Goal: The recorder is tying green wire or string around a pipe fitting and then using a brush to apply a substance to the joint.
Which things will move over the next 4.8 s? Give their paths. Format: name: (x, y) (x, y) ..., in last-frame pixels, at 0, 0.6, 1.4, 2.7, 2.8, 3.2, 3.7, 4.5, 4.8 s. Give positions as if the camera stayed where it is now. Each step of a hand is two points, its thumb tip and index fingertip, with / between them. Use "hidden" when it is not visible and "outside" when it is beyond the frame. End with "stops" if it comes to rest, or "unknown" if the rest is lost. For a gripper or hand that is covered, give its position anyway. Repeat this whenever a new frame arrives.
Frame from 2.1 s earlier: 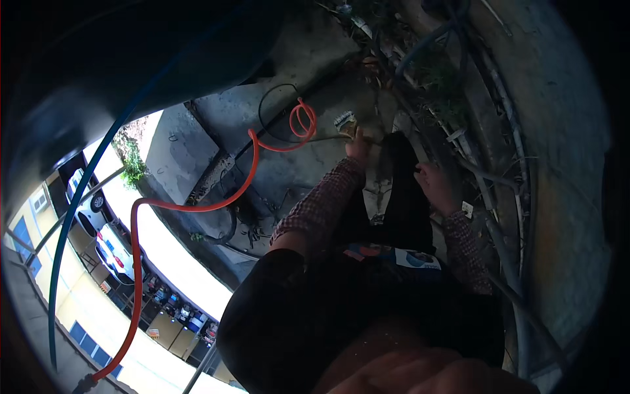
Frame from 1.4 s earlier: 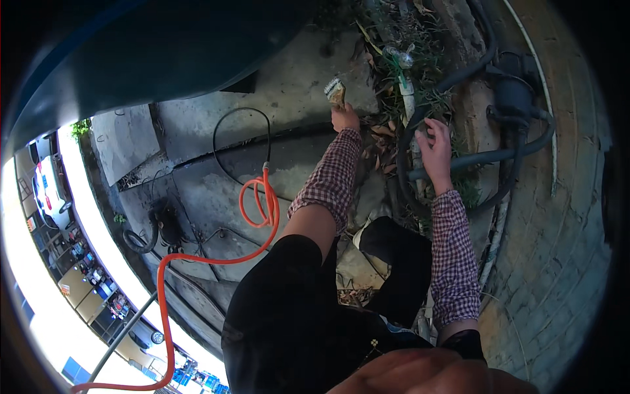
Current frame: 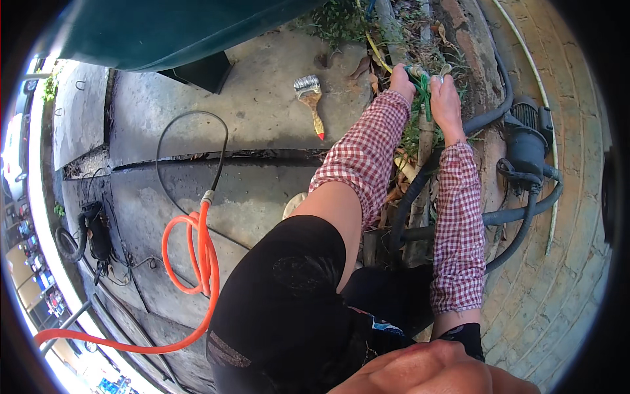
right hand: (429, 74)/(439, 81) (425, 77)/(436, 81) (424, 75)/(434, 78) (450, 90)/(451, 84) (438, 100)/(444, 98) (426, 105)/(435, 105) (432, 118)/(438, 129) (449, 89)/(447, 99) (429, 90)/(437, 104)

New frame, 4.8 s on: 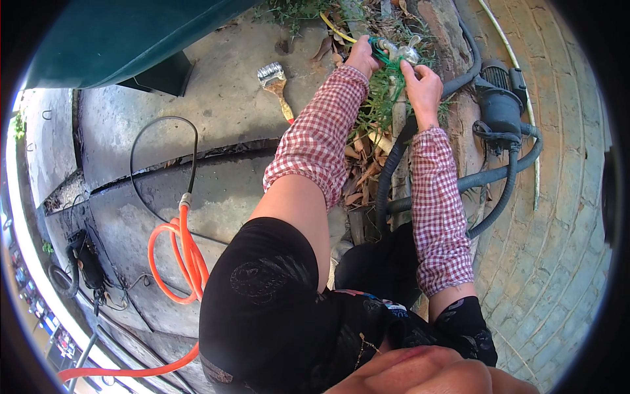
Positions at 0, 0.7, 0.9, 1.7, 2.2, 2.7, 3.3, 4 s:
green string: (392, 69) (396, 74) (395, 77) (391, 68) (391, 74) (390, 69) (390, 67) (381, 58)
right hand: (399, 64)/(408, 76) (425, 75)/(409, 79) (403, 81)/(406, 85) (397, 76)/(398, 80) (406, 67)/(418, 79) (410, 74)/(408, 84) (398, 66)/(401, 73) (398, 65)/(403, 62)

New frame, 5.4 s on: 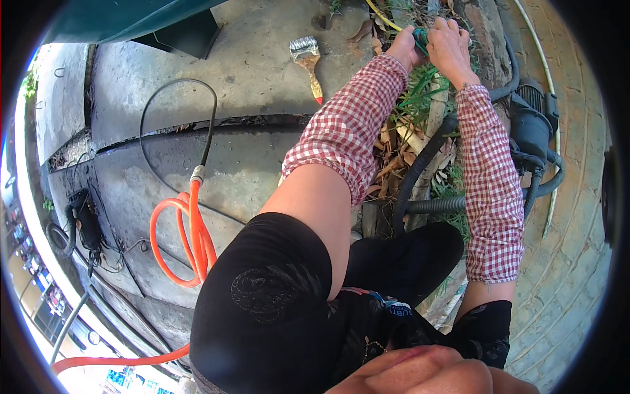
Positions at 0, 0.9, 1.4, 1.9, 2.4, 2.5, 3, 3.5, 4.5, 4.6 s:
green string: (420, 41) (419, 40) (416, 39) (418, 43) (419, 41) (418, 44) (413, 39) (418, 48) (440, 69) (438, 67)
left hand: (410, 22)/(429, 29) (406, 19)/(422, 27) (401, 18)/(417, 26) (399, 29)/(405, 34) (405, 28)/(416, 32) (406, 27)/(418, 30) (398, 13)/(414, 20) (404, 23)/(426, 31) (425, 55)/(422, 51) (424, 54)/(422, 51)
right hand: (432, 40)/(432, 36) (428, 51)/(432, 49) (429, 52)/(430, 50) (435, 57)/(439, 57) (434, 60)/(436, 57) (431, 59)/(435, 58) (427, 56)/(431, 56) (433, 66)/(440, 67) (449, 71)/(452, 67) (447, 70)/(449, 68)

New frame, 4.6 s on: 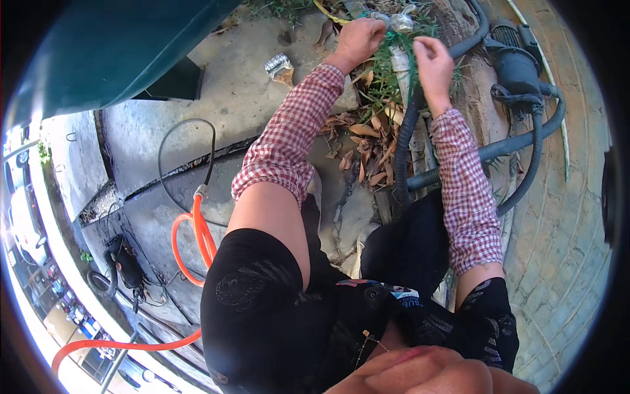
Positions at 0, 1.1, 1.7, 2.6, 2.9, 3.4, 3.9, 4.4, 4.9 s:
green string: (402, 41) (404, 45) (397, 42) (385, 40) (390, 45) (391, 41) (391, 45) (395, 53) (394, 47)
left hand: (385, 35)/(382, 32) (398, 36)/(393, 39) (399, 36)/(393, 40) (388, 36)/(386, 38) stops
right hand: (409, 42)/(412, 38) (422, 44)/(419, 46) (406, 36)/(406, 39) (412, 39)/(415, 41) (403, 42)/(404, 41) (390, 44)/(405, 43) (397, 46)/(406, 51) (400, 48)/(406, 60) (407, 40)/(403, 44)

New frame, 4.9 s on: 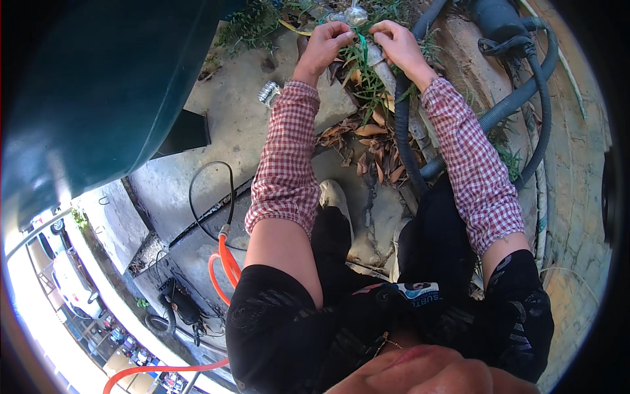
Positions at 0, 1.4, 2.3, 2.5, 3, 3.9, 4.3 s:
green string: (361, 41) (360, 34) (366, 41) (369, 44) (372, 45) (372, 36) (377, 49)
left hand: (354, 34)/(355, 36) (355, 35)/(354, 34) (357, 41)/(357, 33) (354, 41)/(356, 32) (363, 39)/(362, 31) (365, 33)/(363, 30) (366, 29)/(363, 29)
right hand: (370, 30)/(369, 35) (361, 35)/(370, 24) (367, 35)/(370, 46) (370, 35)/(371, 47) (375, 34)/(370, 42) (371, 47)/(370, 23) (382, 29)/(390, 37)

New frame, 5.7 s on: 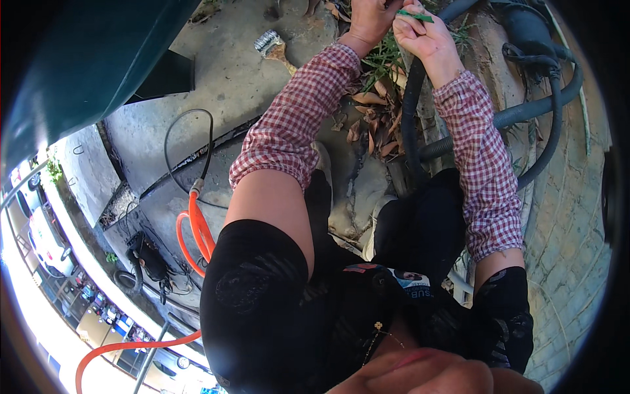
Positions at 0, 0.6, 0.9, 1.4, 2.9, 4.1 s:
green string: (411, 15) (419, 16) (423, 17) (429, 19) (401, 16) hidden
left hand: outside (407, 1)/(403, 1) (407, 2)/(404, 2) (405, 4)/(400, 1) (404, 2)/outside outside
right hand: (415, 3)/(409, 1) (418, 6)/outside (415, 5)/(427, 12) (414, 0)/(413, 2) (412, 2)/(407, 2) outside/(423, 12)

